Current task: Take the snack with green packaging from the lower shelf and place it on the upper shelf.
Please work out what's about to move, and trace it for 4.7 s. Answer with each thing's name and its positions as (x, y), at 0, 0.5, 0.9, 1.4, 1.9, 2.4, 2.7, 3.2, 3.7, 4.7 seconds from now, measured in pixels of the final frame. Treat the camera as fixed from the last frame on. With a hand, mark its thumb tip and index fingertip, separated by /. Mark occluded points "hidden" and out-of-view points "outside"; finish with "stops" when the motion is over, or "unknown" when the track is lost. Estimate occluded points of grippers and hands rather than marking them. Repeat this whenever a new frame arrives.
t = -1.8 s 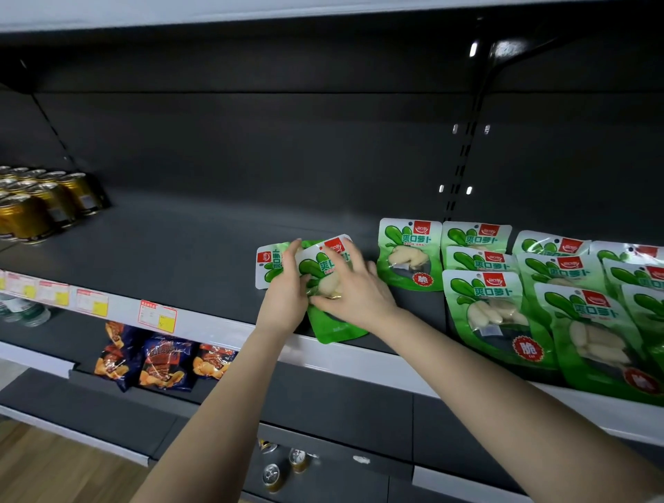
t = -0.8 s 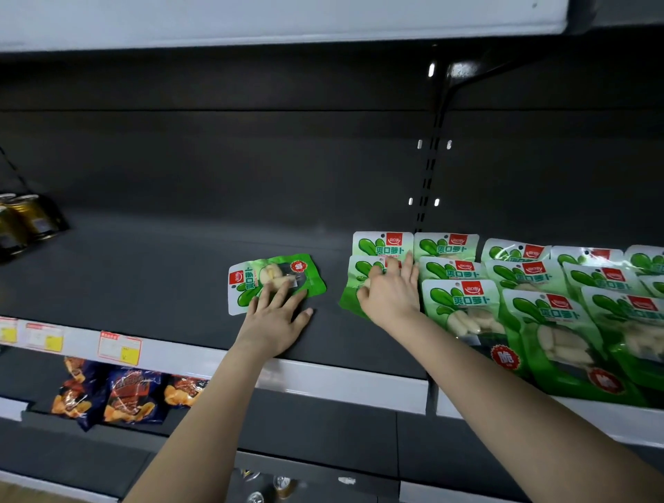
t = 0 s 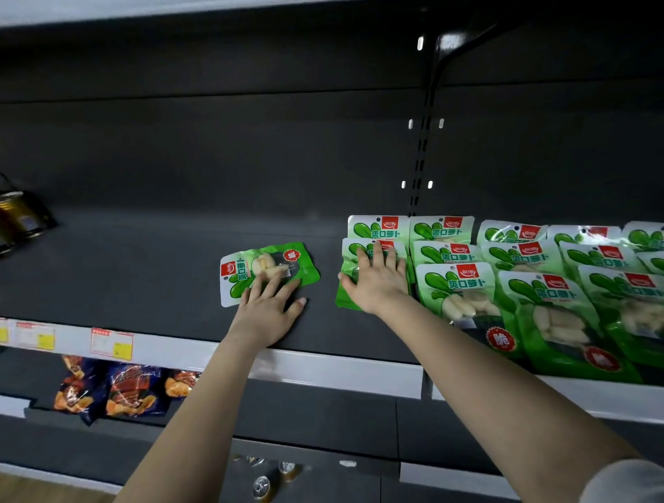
green pickled radish pouch: (371, 274) (374, 278) (381, 261) stops
green pickled radish pouch: (269, 273) (269, 273) (262, 270) (265, 269) (275, 284) (268, 292) (319, 290) (377, 299) (372, 306) (379, 306)
left hand: (303, 296)/(298, 275) (284, 289)/(272, 267) (253, 294)/(227, 280) (244, 286)/(221, 281) (241, 289)/(215, 278) (242, 283)/(220, 262) (283, 274)/(272, 253) (343, 277)/(346, 266) (346, 288)/(346, 260) (467, 265)/(473, 240)
right hand: (341, 272)/(361, 247) (350, 267)/(366, 233) (290, 265)/(282, 238) (252, 271)/(242, 255) (246, 279)/(269, 262) (281, 257)/(277, 253) (345, 259)/(338, 252) (394, 284)/(392, 269) (367, 302)/(373, 275) (472, 280)/(477, 250)

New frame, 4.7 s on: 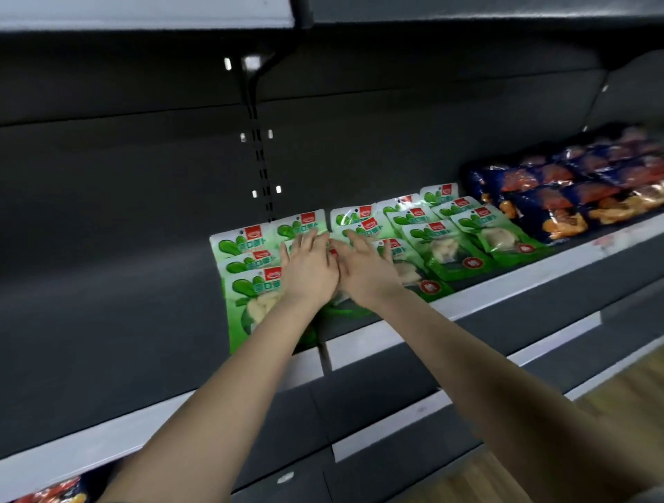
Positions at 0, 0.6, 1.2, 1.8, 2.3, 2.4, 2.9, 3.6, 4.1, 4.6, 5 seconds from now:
left hand: (326, 249)/(325, 228) (367, 283)/(357, 260) (398, 250)/(395, 230) (430, 253)/(422, 240) (427, 257)/(423, 242) (427, 257)/(422, 242) (428, 258)/(423, 239) (430, 255)/(423, 238) (393, 238)/(387, 223) (354, 232)/(340, 223) (353, 233)/(344, 233)
right hand: (334, 260)/(331, 235) (373, 284)/(370, 257) (418, 245)/(411, 229) (434, 250)/(418, 239) (434, 248)/(419, 238) (434, 248)/(419, 237) (436, 249)/(420, 236) (434, 248)/(420, 237) (409, 231)/(397, 216) (360, 231)/(351, 218) (360, 233)/(349, 225)

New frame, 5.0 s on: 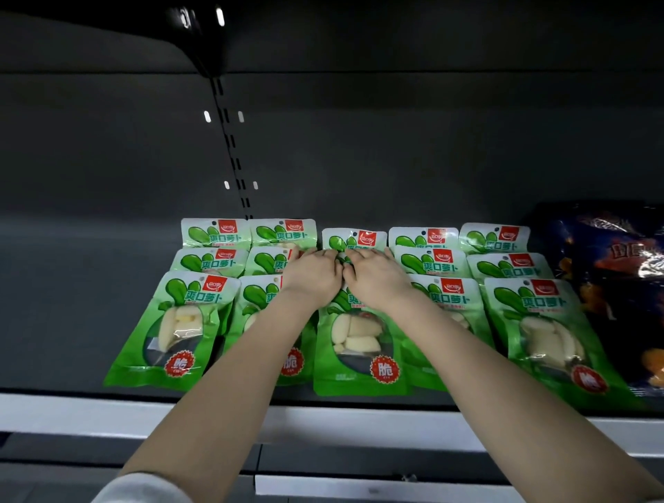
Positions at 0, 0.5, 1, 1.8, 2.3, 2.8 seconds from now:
left hand: (337, 260)/(334, 254) (315, 245)/(314, 238) (262, 262)/(259, 247) (261, 270)/(266, 257) (234, 260)/(235, 236) (199, 259)/(203, 240)
right hand: (346, 263)/(346, 246) (329, 251)/(331, 232) (268, 272)/(285, 243) (264, 287)/(285, 258) (259, 267)/(275, 248) (207, 277)/(231, 246)

